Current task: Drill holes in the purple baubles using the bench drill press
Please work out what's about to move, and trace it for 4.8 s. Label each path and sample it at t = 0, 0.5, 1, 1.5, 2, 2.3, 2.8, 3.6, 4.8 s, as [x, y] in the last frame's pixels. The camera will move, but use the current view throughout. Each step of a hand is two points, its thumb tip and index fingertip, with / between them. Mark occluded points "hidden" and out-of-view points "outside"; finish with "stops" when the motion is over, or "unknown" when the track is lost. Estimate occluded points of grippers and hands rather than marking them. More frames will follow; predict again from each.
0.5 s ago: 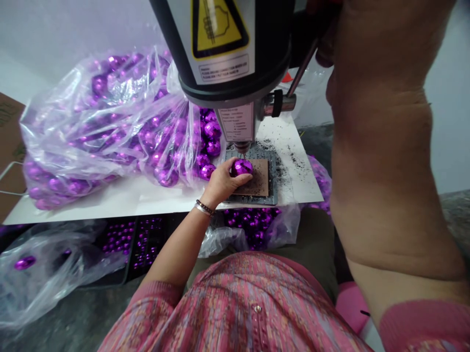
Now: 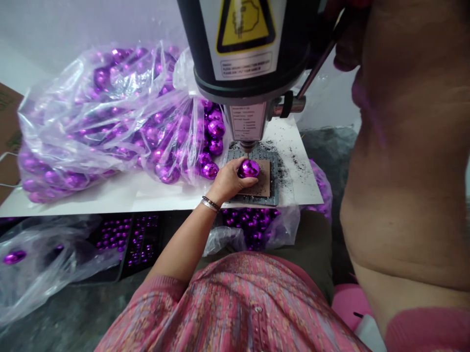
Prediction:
drill press feed lever with red knob: hidden [321, 102] [315, 123] [305, 128] [300, 130] [304, 129] [326, 96] [322, 103] [318, 103]
purple bauble: [249, 170] [250, 169] [251, 169] [252, 168] [253, 170] [253, 171] [246, 222] hidden hidden
purple bauble: [210, 171] [210, 171] [210, 171] [210, 171] [210, 171] [210, 171] [210, 171] [214, 170] [246, 170]
left hand: [255, 180]/[249, 159] [256, 180]/[251, 162] [257, 179]/[252, 161] [257, 179]/[251, 161] [258, 179]/[249, 159] [257, 179]/[250, 160] [246, 235]/[250, 207] [217, 173]/[211, 164] [250, 179]/[244, 159]

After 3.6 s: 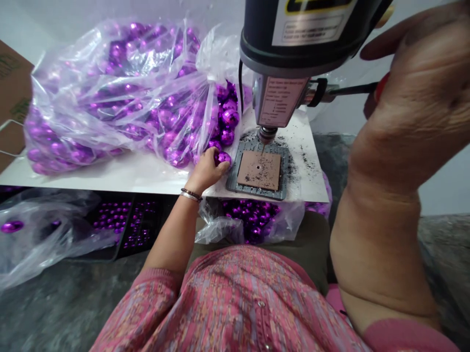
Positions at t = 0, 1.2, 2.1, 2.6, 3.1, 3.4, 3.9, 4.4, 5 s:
drill press feed lever with red knob: [360, 90] [356, 89] [339, 110] [333, 117] [324, 124] [356, 90] [359, 90] [362, 89] [355, 91]
purple bauble: [223, 159] [256, 162] [261, 161] [261, 162] [262, 163] [259, 164] [246, 205] hidden hidden
purple bauble: [227, 137] [227, 137] [227, 137] [227, 137] [227, 137] [227, 137] [227, 137] [227, 137] [222, 146]
left hand: [226, 162]/[221, 153] [259, 171]/[255, 151] [263, 172]/[261, 154] [265, 172]/[261, 152] [266, 172]/[260, 152] [261, 175]/[259, 154] [245, 219]/[251, 192] [216, 153]/[222, 141] [225, 152]/[220, 138]
right hand: outside/[353, 50] [435, 25]/[351, 58] [363, 105]/[337, 133] [352, 132]/[327, 139] [334, 145]/[318, 149] [438, 17]/[372, 98] unknown

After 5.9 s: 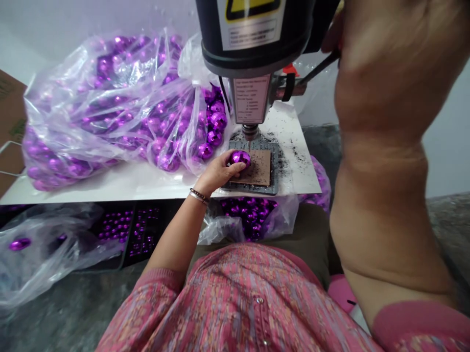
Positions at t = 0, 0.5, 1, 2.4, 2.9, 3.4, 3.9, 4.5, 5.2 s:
drill press feed lever with red knob: [322, 66] [320, 68] [318, 70] [301, 111] [316, 81] [322, 81] [321, 83] [312, 85] [314, 87]
purple bauble: [240, 159] [248, 158] [250, 159] [253, 159] [250, 165] [241, 208] hidden hidden hidden
left hand: [245, 164]/[244, 155] [253, 167]/[249, 149] [255, 169]/[252, 153] [257, 168]/[251, 153] [253, 177]/[249, 158] [241, 220]/[243, 194] [203, 164]/[206, 158] [193, 169]/[181, 159] [196, 162]/[191, 150]

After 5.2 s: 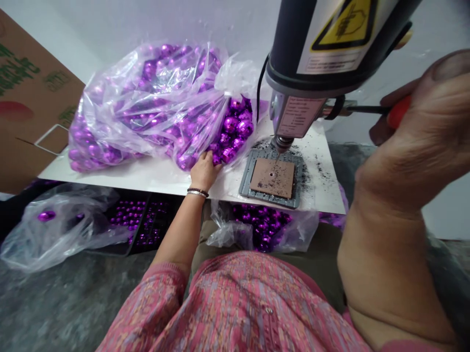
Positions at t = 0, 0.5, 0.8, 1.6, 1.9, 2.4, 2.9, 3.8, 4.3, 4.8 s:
drill press feed lever with red knob: [373, 110] [374, 112] [372, 111] [380, 111] [379, 111] [377, 111] [364, 122] [345, 134] [382, 102] hidden
purple bauble: [215, 156] [223, 166] [239, 173] [264, 166] [265, 166] [273, 168] [274, 168] [275, 170] [267, 184] hidden
left hand: [218, 164]/[214, 151] [225, 171]/[222, 154] [230, 162]/[242, 170] [274, 169]/[266, 163] [272, 172]/[266, 161] [278, 178]/[276, 164] [278, 179]/[276, 164] [279, 179]/[275, 162] [267, 197]/[268, 173] [238, 176]/[241, 167]
right hand: outside/[419, 112] [468, 62]/[414, 122] outside/[411, 116] [461, 60]/[408, 110] [452, 65]/[415, 112] [436, 67]/[406, 112] [373, 126]/[359, 141] [355, 157]/[342, 157] outside/[440, 88] unknown

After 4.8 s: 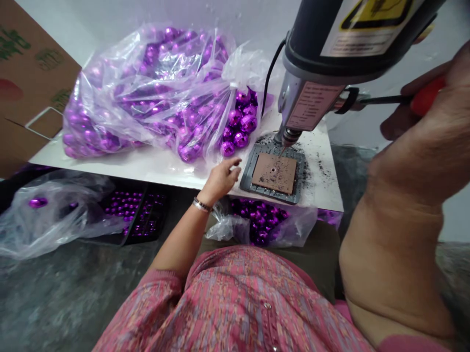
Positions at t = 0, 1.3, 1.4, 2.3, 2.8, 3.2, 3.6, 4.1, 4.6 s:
drill press feed lever with red knob: hidden [415, 84] [416, 85] [411, 93] [410, 94] [395, 95] [390, 100] [370, 120] [364, 125]
purple bauble: [228, 149] [268, 160] [267, 159] [268, 158] [269, 158] [276, 163] stops
left hand: [239, 169]/[242, 161] [273, 168]/[263, 155] [272, 168]/[263, 153] [273, 164]/[270, 152] [275, 164]/[273, 158] [278, 171]/[276, 154] [281, 174]/[279, 157] stops

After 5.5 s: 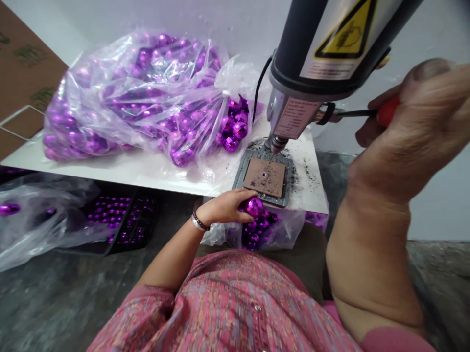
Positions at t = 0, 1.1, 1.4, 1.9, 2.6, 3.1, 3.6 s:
drill press feed lever with red knob: [363, 113] [356, 117] [356, 118] [350, 121] [349, 124] [351, 123] [354, 118]
purple bauble: hidden [239, 159] [245, 167] [233, 188] hidden hidden hidden
purple bauble: hidden [221, 147] [221, 147] [221, 147] [221, 147] [224, 149] [254, 164]
left hand: [252, 219]/[260, 196] [233, 151]/[239, 156] [239, 165]/[247, 163] [226, 201]/[231, 177] [161, 170]/[156, 160] [224, 158]/[221, 146] [249, 174]/[247, 160]
right hand: [453, 61]/[401, 116] [436, 84]/[364, 122] [418, 91]/[358, 122] [412, 97]/[365, 131] [412, 110]/[360, 137] [403, 114]/[350, 133] [426, 95]/[361, 125]

